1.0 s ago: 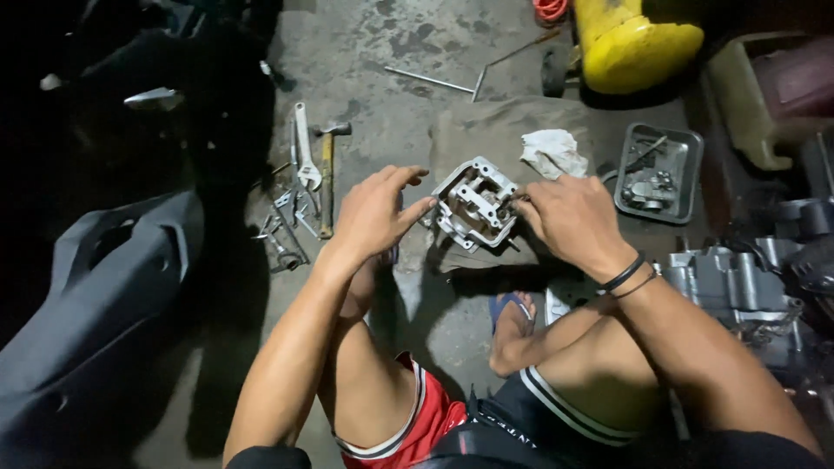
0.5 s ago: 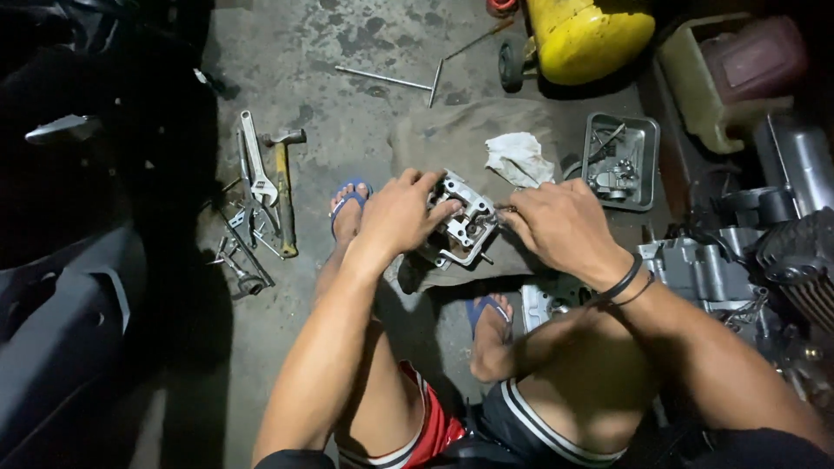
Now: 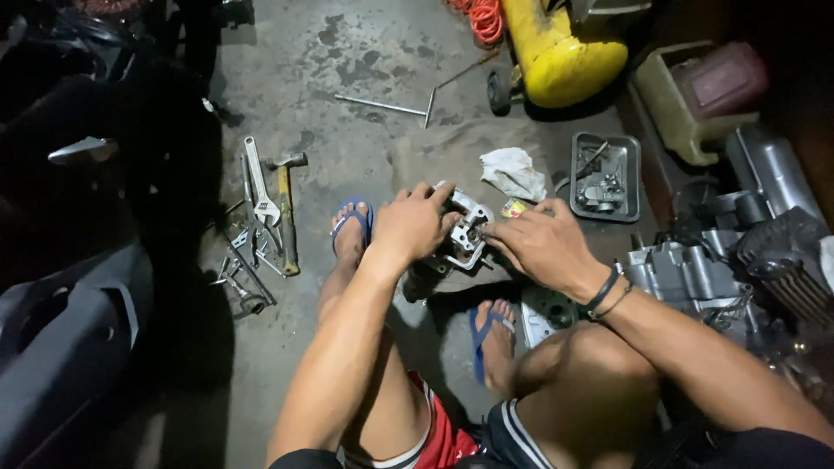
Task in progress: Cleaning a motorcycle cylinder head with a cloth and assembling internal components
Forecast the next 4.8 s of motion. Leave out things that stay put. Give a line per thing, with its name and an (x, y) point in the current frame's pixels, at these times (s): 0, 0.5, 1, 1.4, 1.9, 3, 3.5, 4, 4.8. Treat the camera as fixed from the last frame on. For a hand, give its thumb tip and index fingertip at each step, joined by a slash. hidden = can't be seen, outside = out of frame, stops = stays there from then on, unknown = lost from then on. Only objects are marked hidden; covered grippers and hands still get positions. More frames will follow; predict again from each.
right hand: (494, 235)/(492, 226) (498, 230)/(496, 222) (487, 231)/(487, 224) (494, 228)/(489, 220) (499, 223)/(501, 221) (489, 226)/(490, 222) (493, 223)/(497, 220) (490, 222)/(495, 219) (491, 216)/(499, 216)

